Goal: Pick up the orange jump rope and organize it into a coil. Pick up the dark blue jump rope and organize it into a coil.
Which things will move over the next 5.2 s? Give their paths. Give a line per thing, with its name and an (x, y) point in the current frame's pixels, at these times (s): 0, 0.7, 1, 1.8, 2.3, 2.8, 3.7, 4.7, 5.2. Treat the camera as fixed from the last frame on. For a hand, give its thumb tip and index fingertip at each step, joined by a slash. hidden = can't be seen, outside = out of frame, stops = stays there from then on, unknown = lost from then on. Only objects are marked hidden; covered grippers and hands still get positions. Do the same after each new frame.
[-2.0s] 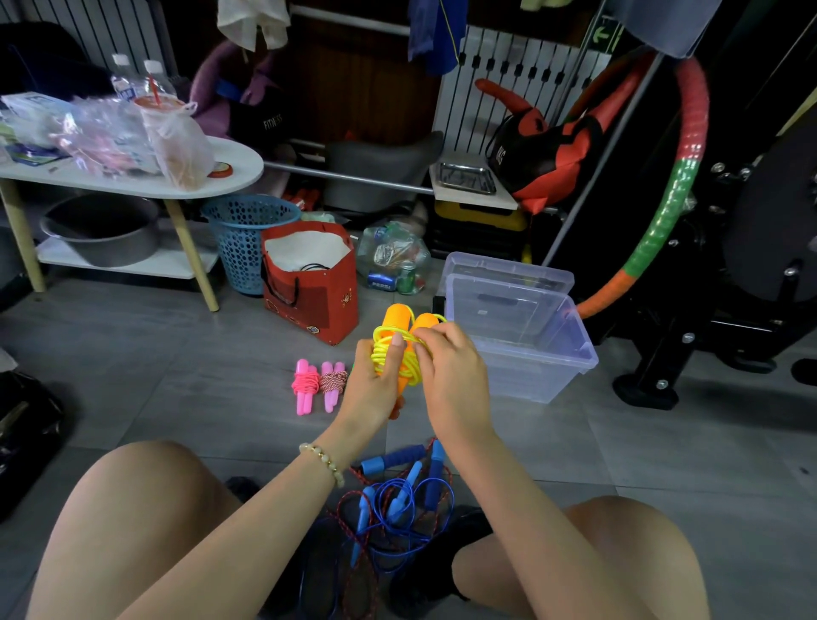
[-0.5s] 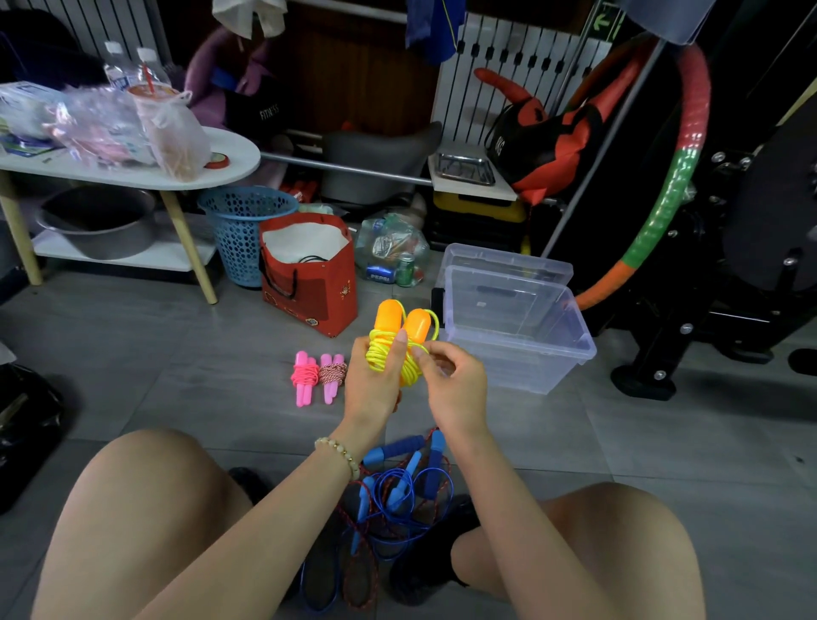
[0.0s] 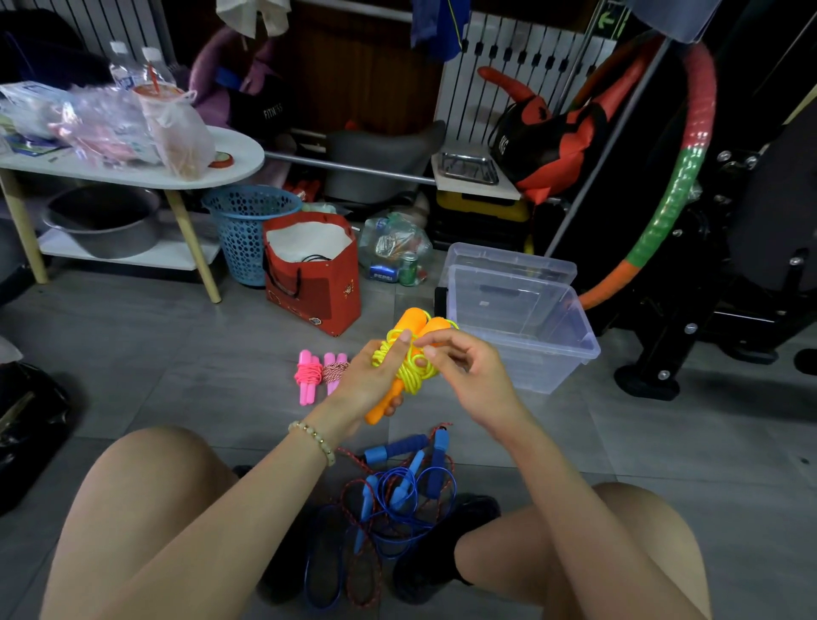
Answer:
orange jump rope with yellow cord: (408, 358) (441, 396) (427, 376) (420, 346) (389, 242) (373, 268) (376, 314) (422, 333) (422, 333)
dark blue jump rope with red cord: (414, 456) (414, 456) (414, 456) (414, 456) (414, 456) (414, 456) (414, 456) (430, 379) (454, 335)
left hand: (410, 329)/(407, 349) (429, 351)/(410, 364) (418, 335)/(408, 355) (389, 322)/(406, 357) (386, 341)/(380, 340) (360, 347)/(356, 348) (373, 376)/(366, 361) (434, 364)/(433, 376) (452, 319)/(458, 315)
right hand: (422, 349)/(414, 344) (438, 390)/(436, 382) (447, 379)/(455, 373) (438, 344)/(441, 346) (396, 328)/(400, 332) (388, 350)/(398, 353) (387, 368)/(398, 368) (443, 363)/(417, 388) (464, 327)/(451, 351)

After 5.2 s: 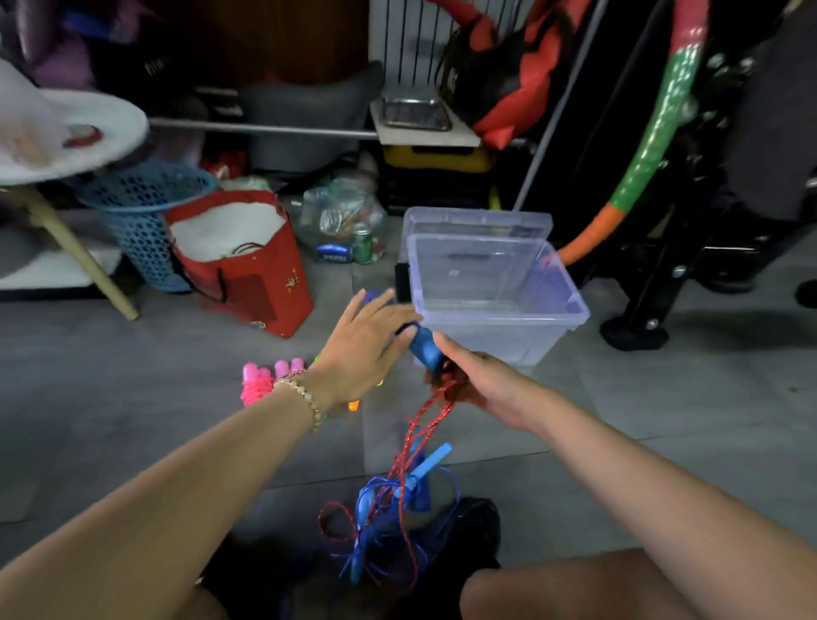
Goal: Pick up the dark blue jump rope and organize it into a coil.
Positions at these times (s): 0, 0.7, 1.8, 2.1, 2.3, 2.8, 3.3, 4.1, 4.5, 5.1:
dark blue jump rope with red cord: (419, 343) (326, 393) (360, 391) (338, 369) (332, 355) (366, 365) (345, 363) (324, 337) (327, 339) (304, 329)
left hand: (412, 325)/(421, 312) (393, 322)/(358, 380) (392, 356)/(399, 362) (363, 324)/(375, 326) (357, 304)/(367, 305) (411, 339)/(411, 335) (380, 315)/(376, 315) (360, 288)/(360, 283) (359, 291)/(364, 293) (318, 279)/(327, 279)
right hand: (429, 333)/(417, 365) (420, 362)/(415, 328) (420, 334)/(402, 326) (377, 388)/(362, 359) (357, 419)/(343, 424) (436, 295)/(411, 291) (384, 367)/(370, 361) (370, 383)/(356, 382) (360, 386)/(346, 400) (390, 369)/(379, 370)

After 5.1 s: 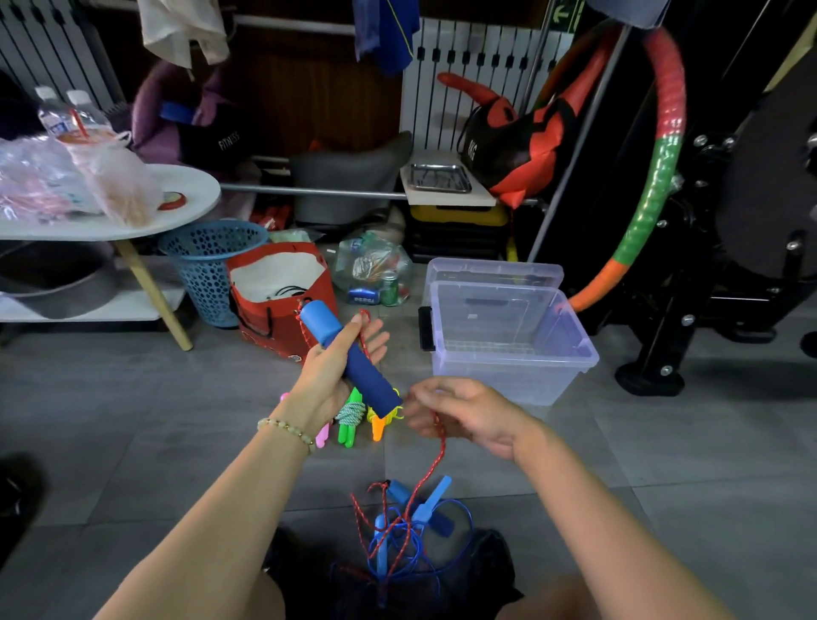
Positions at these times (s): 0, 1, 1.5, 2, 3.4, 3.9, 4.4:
dark blue jump rope with red cord: (351, 359) (404, 382) (392, 337) (401, 337) (411, 397) (367, 371) (359, 347)
left hand: (362, 321)/(369, 321) (449, 363)/(454, 359) (423, 300)/(421, 296) (444, 311)/(443, 304) (452, 395)/(449, 392) (395, 333)/(401, 346) (382, 308)/(382, 308)
right hand: (416, 393)/(407, 393) (469, 265)/(463, 259) (424, 388)/(427, 370) (452, 314)/(418, 335) (454, 321)/(449, 312) (441, 334)/(424, 335) (401, 412)/(390, 423)

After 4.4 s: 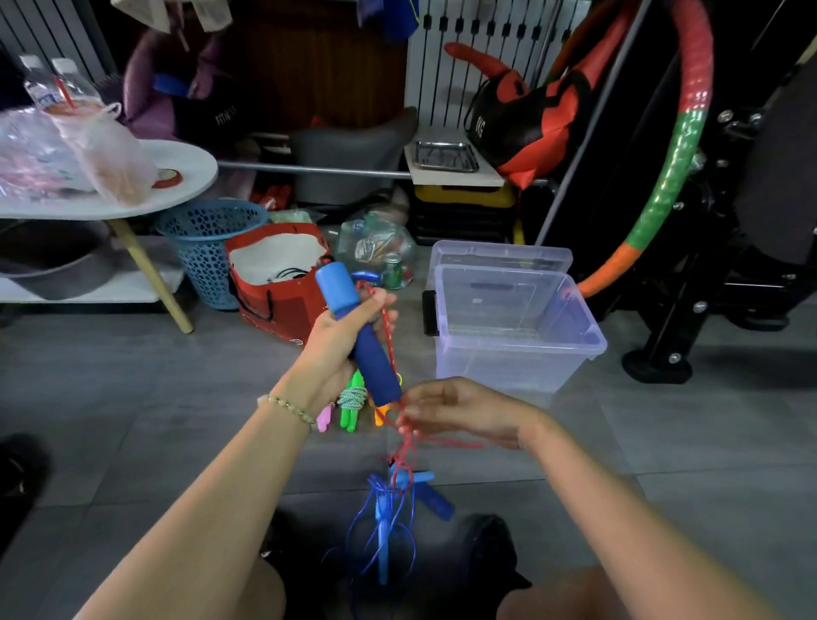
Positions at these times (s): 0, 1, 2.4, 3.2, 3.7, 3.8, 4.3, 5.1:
dark blue jump rope with red cord: (360, 335) (375, 352) (426, 402) (372, 358) (379, 376) (389, 383) (429, 424) (424, 402)
light blue jump rope with blue cord: (387, 516) (387, 516) (387, 516) (413, 526) (420, 510) stops
left hand: (385, 294)/(384, 294) (397, 324)/(409, 320) (457, 400)/(456, 400) (400, 319)/(390, 326) (386, 311)/(384, 320) (397, 327)/(406, 331) (459, 405)/(469, 400) (469, 394)/(466, 391)
right hand: (403, 403)/(392, 413) (462, 324)/(452, 316) (469, 300)/(450, 298) (432, 378)/(430, 378) (396, 396)/(403, 420) (414, 365)/(412, 382) (448, 315)/(430, 329) (420, 329)/(428, 314)

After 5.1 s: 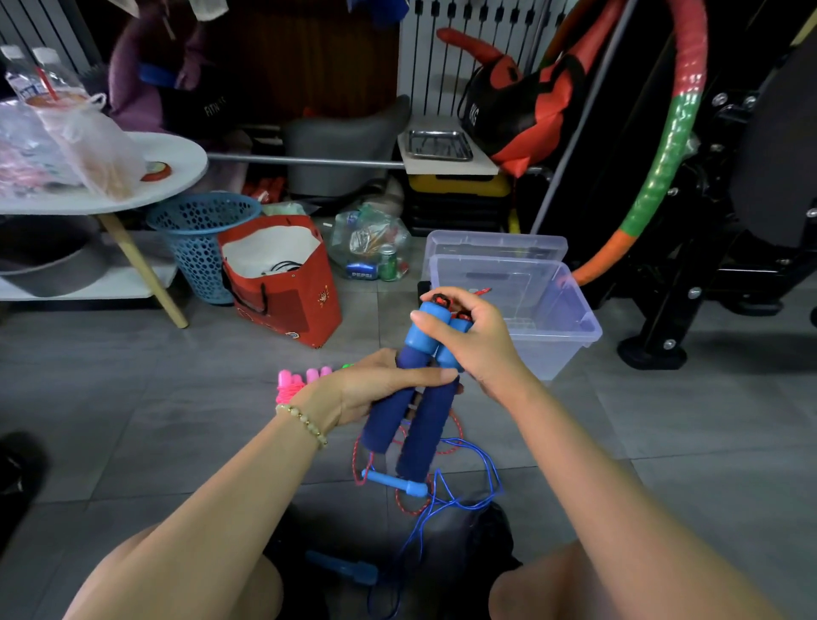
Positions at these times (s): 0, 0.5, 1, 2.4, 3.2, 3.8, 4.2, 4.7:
dark blue jump rope with red cord: (417, 390) (432, 372) (431, 370) (404, 321) (440, 369) (479, 376) (454, 348) (413, 344)
left hand: (462, 381)/(460, 378) (462, 399)/(446, 375) (455, 390)/(456, 381) (424, 320)/(429, 331) (436, 404)/(405, 367) (489, 419)/(474, 413) (482, 359)/(470, 349) (435, 354)/(421, 345)
right hand: (413, 317)/(420, 302) (429, 298)/(441, 282) (424, 321)/(437, 269) (425, 324)/(381, 361) (460, 350)/(479, 337) (588, 269)/(469, 317) (472, 333)/(473, 360) (482, 376)/(465, 377)

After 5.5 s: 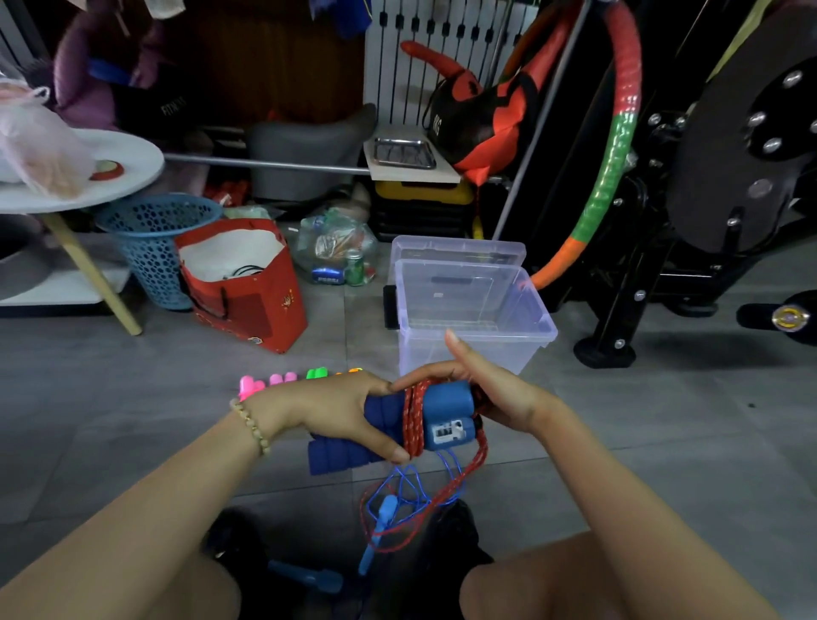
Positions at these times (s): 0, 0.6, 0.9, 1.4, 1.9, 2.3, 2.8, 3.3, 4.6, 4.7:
dark blue jump rope with red cord: (401, 423) (404, 371) (405, 353) (372, 338) (396, 418) (399, 420) (397, 367) (355, 343) (466, 379) (469, 366)
left hand: (409, 458)/(415, 428) (420, 386)/(427, 355) (436, 378)/(408, 296) (404, 347)/(379, 313) (428, 437)/(416, 400) (423, 420)/(430, 402) (408, 346)/(406, 323) (382, 328)/(356, 321) (489, 357)/(488, 340) (481, 335)/(484, 325)
right hand: (436, 331)/(393, 384) (440, 338)/(455, 362) (439, 326)/(454, 351) (415, 359)/(405, 361) (399, 396)/(406, 399) (440, 326)/(403, 372) (427, 335)/(440, 368) (408, 370)/(398, 385) (553, 321)/(490, 360) (537, 334)/(491, 375)

